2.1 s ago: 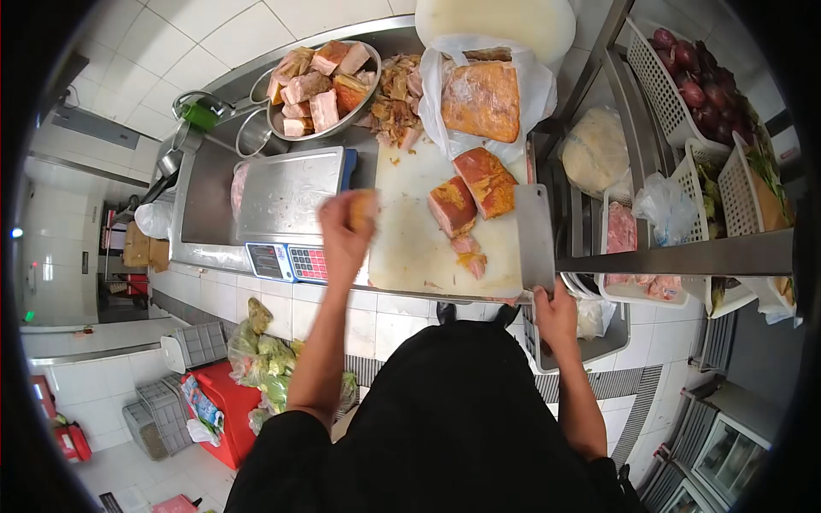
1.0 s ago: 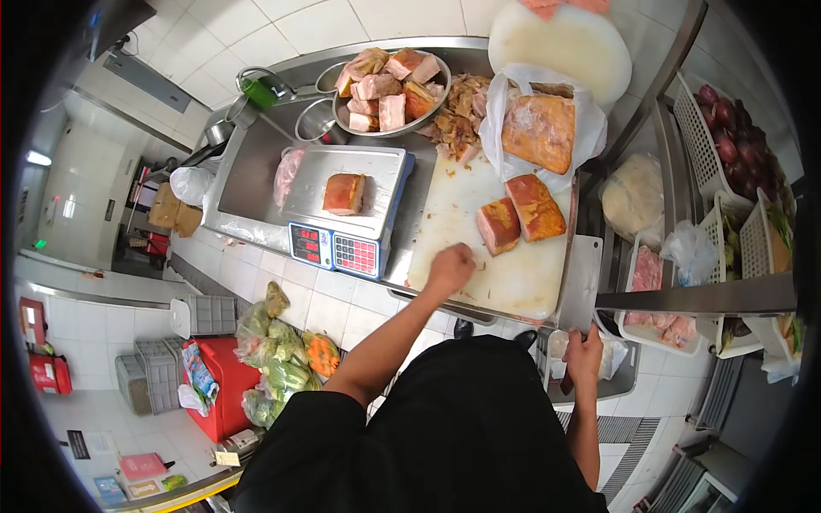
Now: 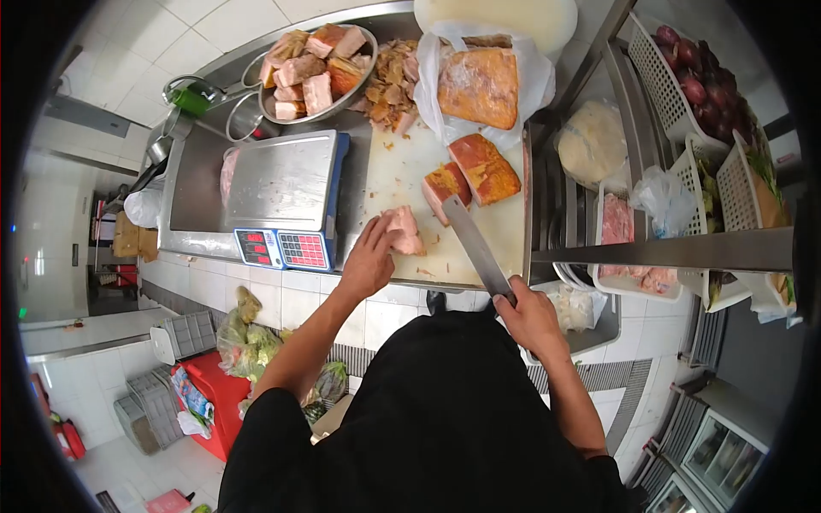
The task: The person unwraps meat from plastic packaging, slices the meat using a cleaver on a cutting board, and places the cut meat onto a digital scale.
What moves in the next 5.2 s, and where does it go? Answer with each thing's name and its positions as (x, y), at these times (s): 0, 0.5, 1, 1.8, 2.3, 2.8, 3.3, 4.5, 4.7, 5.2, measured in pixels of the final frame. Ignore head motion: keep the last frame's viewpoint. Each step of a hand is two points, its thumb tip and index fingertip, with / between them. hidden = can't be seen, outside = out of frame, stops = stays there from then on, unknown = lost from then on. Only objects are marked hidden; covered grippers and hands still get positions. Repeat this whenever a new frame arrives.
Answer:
steel cleaver: (477, 248) (488, 233) (465, 252) (418, 211) (445, 242) (502, 231) (509, 247) (523, 270) (514, 259) (513, 256)
small cured pork chunk: (403, 230) (428, 225) (403, 235) (410, 232) (352, 199) (295, 189) (295, 189) (268, 96) stops
thin pork scrap: hidden hidden hidden hidden hidden (429, 224) (375, 123) hidden hidden hidden
left hand: (389, 253)/(398, 228) (420, 235)/(428, 202) (400, 230)/(393, 216) (417, 237)/(412, 210) (354, 215)/(351, 184) (415, 232)/(431, 216) (395, 145)/(371, 118) (261, 97)/(264, 103) (292, 113)/(299, 115) (442, 190)/(430, 165)
right hand: (502, 295)/(513, 291) (503, 284)/(513, 283) (491, 299)/(500, 294) (445, 249)/(448, 244) (476, 279)/(483, 275) (512, 275)/(518, 269) (515, 290)/(519, 291) (520, 310)/(522, 311) (512, 299)/(516, 296) (511, 299)/(515, 299)

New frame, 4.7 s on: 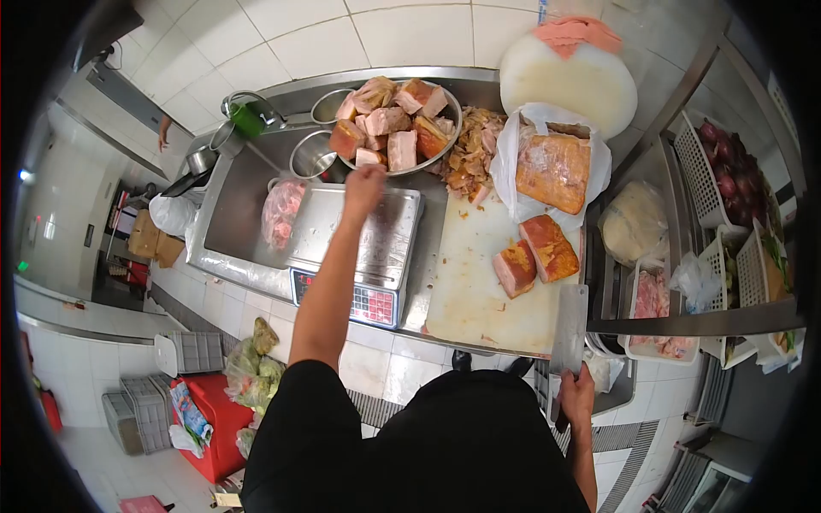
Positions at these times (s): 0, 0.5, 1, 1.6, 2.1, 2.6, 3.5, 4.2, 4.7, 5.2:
steel cleaver: (570, 331) (570, 328) (572, 327) (584, 330) (581, 329) (586, 335) (564, 327) (536, 315) (531, 312) (519, 300)
medium cured pork chunk: (514, 268) (519, 267) (525, 292) (446, 279) (433, 254) (363, 240) (478, 290) (491, 305) stops
left hand: (380, 165)/(385, 168) (518, 266)/(509, 241) (528, 313)/(528, 275) (462, 295)/(427, 262) (449, 264)/(429, 242) (342, 216)/(323, 205) (482, 294)/(465, 262) (493, 296)/(486, 277) (498, 295)/(497, 279) (496, 294)/(495, 280)
right hand: (566, 366)/(567, 363) (566, 366)/(567, 365) (571, 365)/(572, 367) (583, 366)/(581, 364) (582, 368)/(581, 366) (585, 372)/(584, 371) (569, 365)/(572, 358) (553, 354)/(557, 347) (550, 350)/(555, 345) (537, 339)/(541, 333)

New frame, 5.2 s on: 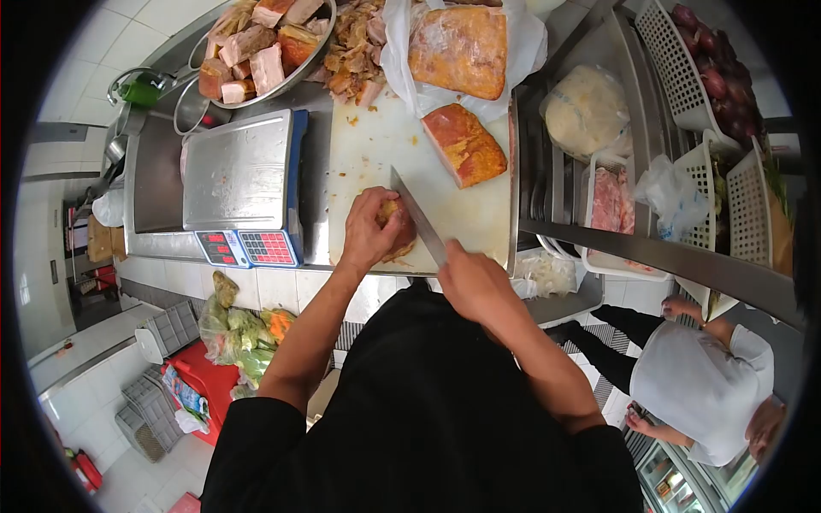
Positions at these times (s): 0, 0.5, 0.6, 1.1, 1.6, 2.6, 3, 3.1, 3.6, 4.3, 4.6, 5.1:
steel cleaver: (418, 218) (409, 210) (401, 194) (471, 219) (458, 237) (421, 237) (410, 233) (397, 219) (379, 199) (383, 200) (426, 202) (521, 210)
pink pork strips: hidden (414, 201) (414, 201) (435, 171) (428, 173) stops
left hand: (397, 211)/(392, 195) (397, 211)/(394, 193) (397, 212)/(395, 193) (369, 224)/(362, 200) (390, 247)/(379, 207) (373, 217)/(365, 198) (378, 214)/(370, 196) (379, 215)/(370, 197) (378, 213)/(370, 198) (378, 214)/(369, 200) (373, 228)/(360, 212) (391, 238)/(399, 200)
right hand: (447, 267)/(455, 257) (433, 259)/(441, 250) (425, 243)/(433, 234) (494, 263)/(502, 258) (486, 281)/(495, 274) (456, 285)/(467, 281) (447, 282)/(456, 277) (433, 265)/(442, 259) (423, 246)/(427, 240) (421, 242)/(424, 237) (462, 238)/(468, 235) (522, 259)/(525, 256)

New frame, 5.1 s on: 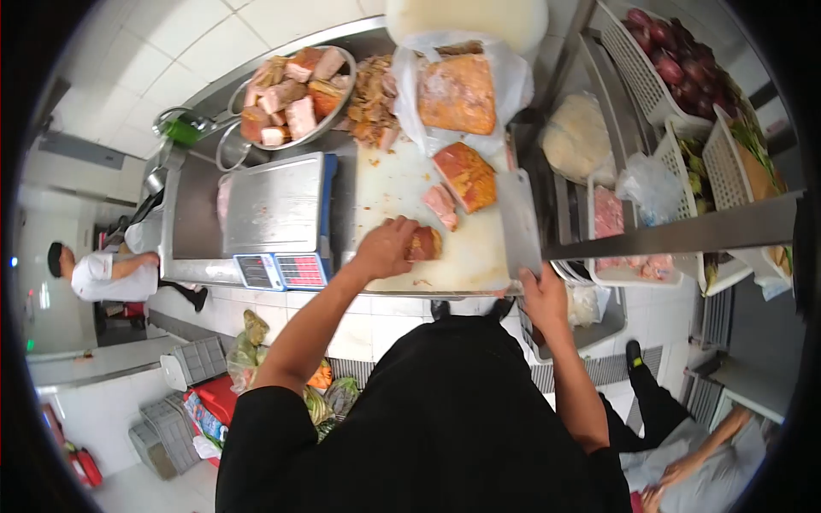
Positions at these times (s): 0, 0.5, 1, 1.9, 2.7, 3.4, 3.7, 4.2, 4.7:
steel cleaver: (520, 224) (536, 247) (538, 249) (519, 257) (500, 264) (510, 268) (524, 268) (538, 253) (496, 241)
medium cured pork chunk: (419, 244) (291, 205) (288, 212) (288, 212) (286, 209) (307, 110) stops
large orange cured pork piece: (464, 176) (464, 176) (464, 176) (464, 176) (464, 176) (464, 176) (464, 176) (450, 223) (439, 232)
left hand: (409, 259)/(415, 226) (292, 211)/(271, 191) (434, 211)/(442, 198) (431, 209)/(426, 210) (287, 216)/(262, 201) (306, 126)/(305, 92) (387, 120)/(388, 98) (489, 202)/(479, 197) (421, 250)/(416, 222)
right hand: (524, 267)/(528, 267) (539, 287)/(539, 292) (539, 290)/(538, 293) (525, 296)/(528, 297) (513, 303)/(520, 299) (519, 308)/(529, 310) (527, 306)/(535, 313) (541, 295)/(548, 299) (514, 288)/(522, 289)

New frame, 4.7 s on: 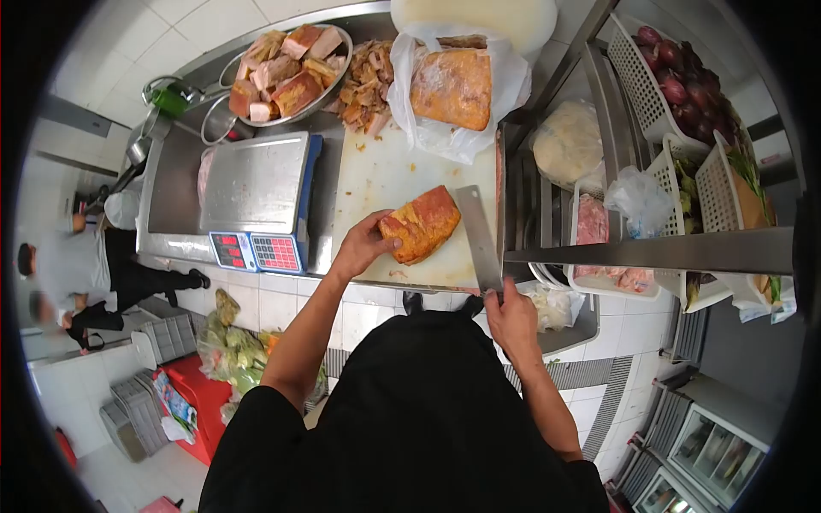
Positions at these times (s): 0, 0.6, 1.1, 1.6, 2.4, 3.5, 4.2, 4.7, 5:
steel cleaver: (478, 239) (440, 247) (442, 245) (442, 243) (444, 244) (424, 212) (417, 211) (419, 217) (422, 221)
left hand: (400, 241)/(397, 212) (398, 237)/(392, 207) (410, 231)/(401, 202) (414, 228)/(402, 201) (415, 227)/(402, 202) (414, 218)/(404, 202) (412, 217)/(400, 202) (398, 171)/(392, 156) (431, 170)/(436, 152)
right hand: (492, 288)/(500, 289) (465, 293)/(472, 294) (468, 291)/(474, 293) (468, 289)/(475, 292) (468, 289)/(476, 293) (450, 254)/(458, 251) (447, 252)/(454, 250) (446, 253)/(449, 249) (451, 258)/(453, 252)

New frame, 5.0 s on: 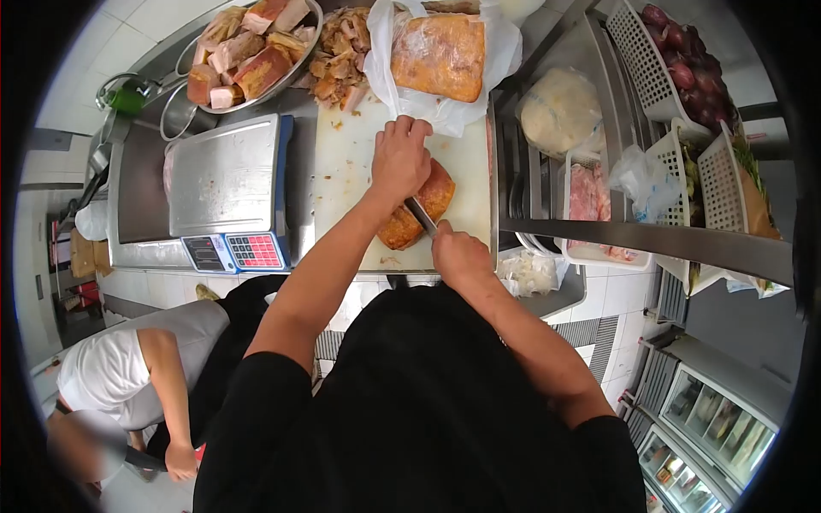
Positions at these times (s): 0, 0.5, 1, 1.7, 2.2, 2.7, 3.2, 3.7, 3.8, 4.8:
steel cleaver: (413, 204) (410, 200) (447, 220) (464, 214) (466, 216) (468, 214) (437, 229) (419, 238) (419, 237) (402, 230)
large orange cured pork piece: (414, 205) (393, 208) (348, 170) (233, 185) (234, 185) (383, 224) (387, 229) stops
cured pork end piece with reddish rind: hidden (431, 189) (428, 182) (438, 124) stops
left hand: (420, 147)/(425, 128) (402, 225)/(384, 183) (359, 166)/(319, 145) (191, 159)/(173, 146) (227, 170)/(199, 170) (363, 234)/(374, 202) (378, 230)/(373, 201) (377, 223)/(365, 205) stops
right hand: (447, 241)/(448, 235) (444, 241)/(451, 237) (494, 243)/(500, 239) (491, 260)/(493, 245) (488, 261)/(495, 248) (489, 260)/(499, 250) (471, 273)/(477, 265) (456, 290)/(462, 279) (456, 290)/(462, 280) (440, 277)/(444, 272)

